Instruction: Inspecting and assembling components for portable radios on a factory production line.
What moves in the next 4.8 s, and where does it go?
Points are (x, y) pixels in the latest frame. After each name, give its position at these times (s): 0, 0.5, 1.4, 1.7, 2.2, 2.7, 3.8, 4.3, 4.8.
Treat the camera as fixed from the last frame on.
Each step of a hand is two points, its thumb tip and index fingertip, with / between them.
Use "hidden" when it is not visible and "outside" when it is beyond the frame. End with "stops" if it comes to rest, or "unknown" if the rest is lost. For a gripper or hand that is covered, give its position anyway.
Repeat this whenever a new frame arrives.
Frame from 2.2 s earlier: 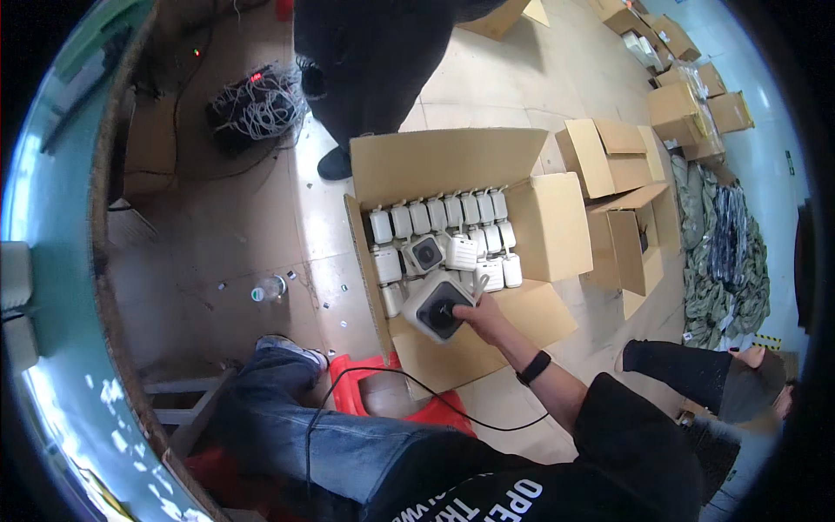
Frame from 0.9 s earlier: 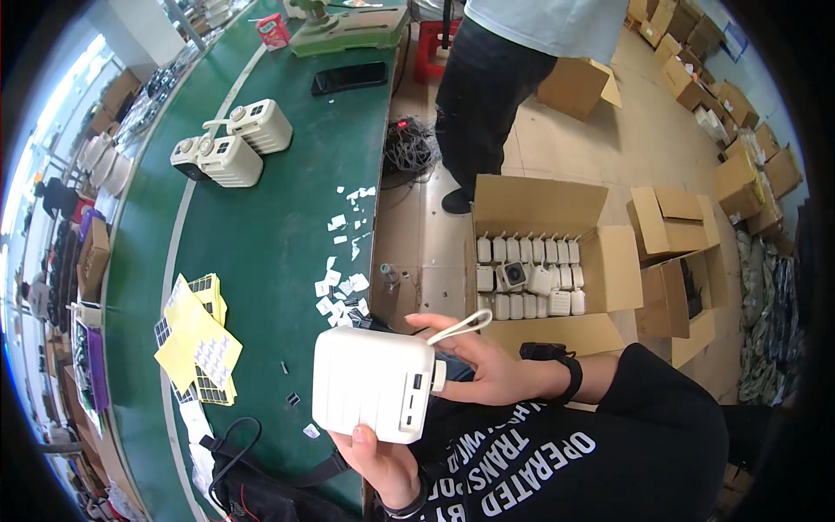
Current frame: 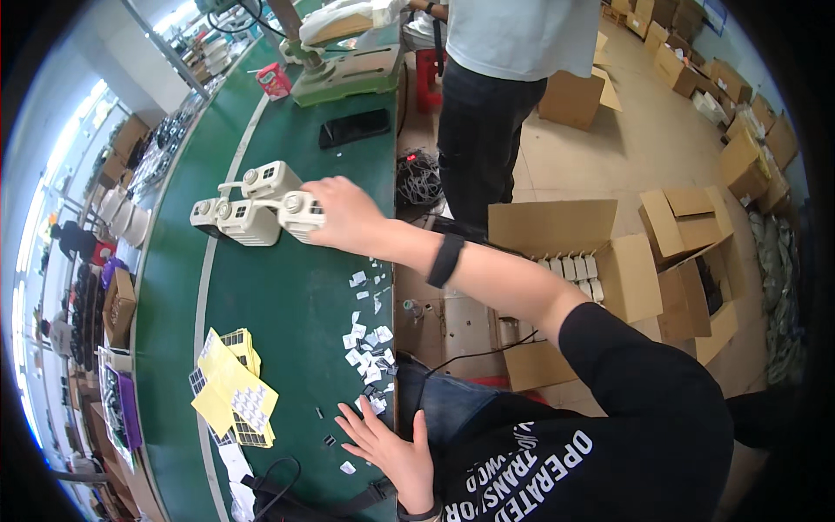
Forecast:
cream portable radio with strap: hidden hidden (532, 295) (535, 302) (536, 284) (537, 302) (445, 442) (435, 471) (437, 490)
left hand: (415, 416)/(358, 402) (405, 400)/(364, 377) (363, 383)/(340, 341) (367, 392)/(313, 383) (364, 382)/(335, 347) (379, 369)/(346, 331) (381, 432)/(390, 369) (375, 429)/(395, 379) (384, 453)/(403, 403)
right hand: (312, 233)/(307, 187) (460, 207)/(460, 178) (527, 324)/(526, 294) (521, 315)/(517, 301) (533, 307)/(551, 278) (523, 364)/(560, 295) (466, 476)/(495, 439) (471, 521)/(484, 481) outside/(394, 471)

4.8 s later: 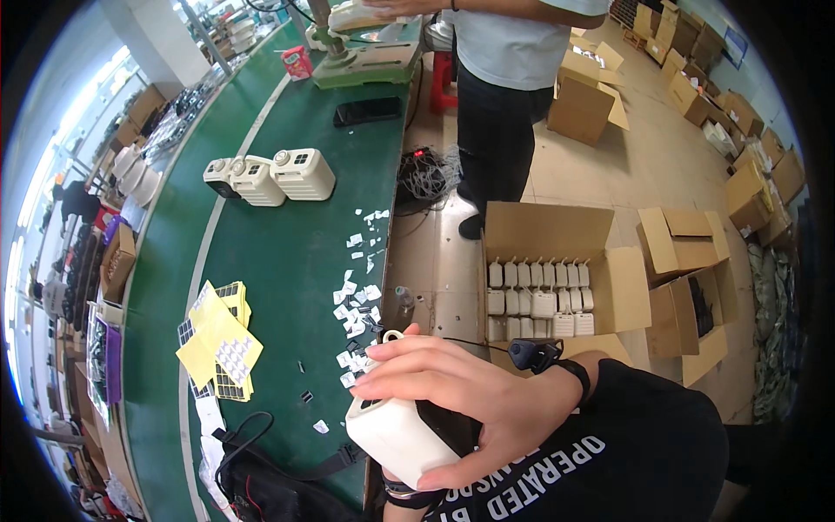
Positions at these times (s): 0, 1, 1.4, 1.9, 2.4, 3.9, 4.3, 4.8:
cream portable radio with strap: (407, 433) (401, 431) (399, 422) (391, 431) (385, 431) (404, 411) stops
left hand: (358, 403)/(383, 355) (347, 416)/(370, 364) (328, 413)/(343, 359) (333, 426)/(356, 371) (356, 425)/(398, 379) (374, 456)/(305, 393) (386, 441)/(340, 385) (344, 448)/(349, 373)
right hand: (428, 479)/(365, 389) (410, 411)/(363, 382) (398, 420)/(365, 396) (424, 462)/(330, 370) (413, 467)/(337, 362) (423, 356)/(369, 379) (432, 383)/(371, 385) (441, 384)/(379, 377)

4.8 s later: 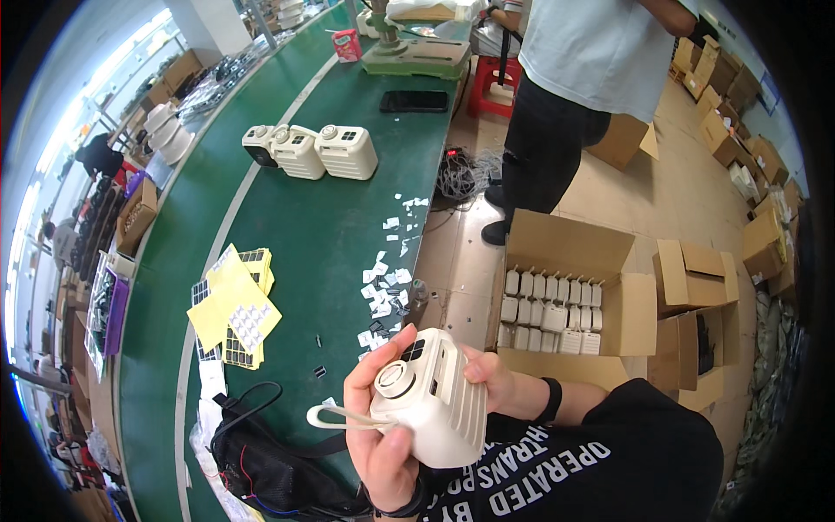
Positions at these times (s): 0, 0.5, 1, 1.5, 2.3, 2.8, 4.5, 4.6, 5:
cream portable radio with strap: (431, 398) (415, 393) (407, 410) (394, 415) (387, 446) (367, 431) hidden (118, 216) (144, 231)
left hand: (374, 421)/(384, 347) (318, 395)/(366, 333) (321, 403)/(356, 346) (303, 420)/(331, 362) (317, 396)/(351, 363) (291, 394)/(334, 361) outside/(239, 510) (256, 518)/(238, 501) (296, 489)/(266, 490)
right hand: (467, 371)/(403, 359) (415, 433)/(427, 337) (397, 450)/(394, 380) (399, 481)/(377, 440) (429, 466)/(380, 405) (387, 490)/(336, 439) unknown

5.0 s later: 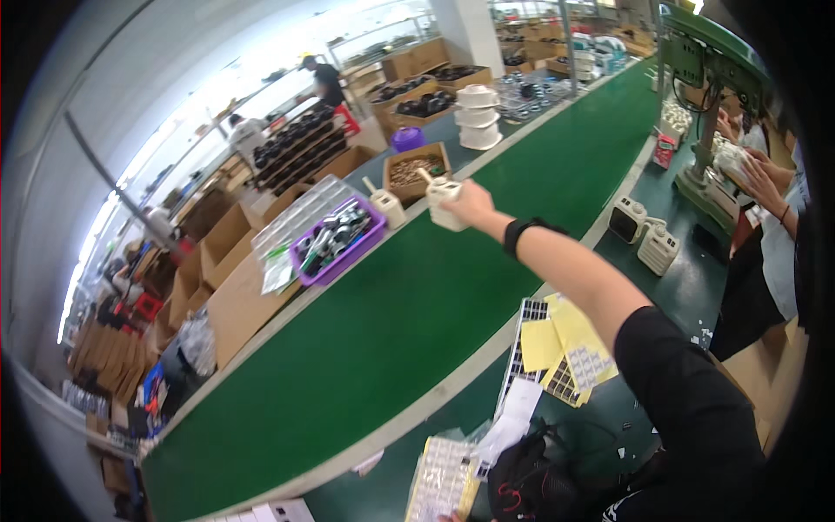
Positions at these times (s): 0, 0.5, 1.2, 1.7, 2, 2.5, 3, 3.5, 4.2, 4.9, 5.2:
cream portable radio with strap: (446, 205) (413, 194) (410, 200) (404, 195) (405, 191) (402, 200) stops
cream portable radio with strap: (676, 452) (676, 452) (676, 452) (676, 452) (676, 452) (676, 452) (676, 452) (676, 452) (676, 447) (742, 392) (764, 411)
right hand: (439, 207)/(459, 192) (413, 207)/(424, 186) (412, 215)/(422, 193) (404, 211)/(419, 195) (410, 210)/(417, 199) (451, 249)/(437, 234) (758, 384)/(763, 377) (678, 488)/(686, 486) (651, 456)/(673, 463) (696, 433)/(728, 408) (710, 450)/(748, 414)

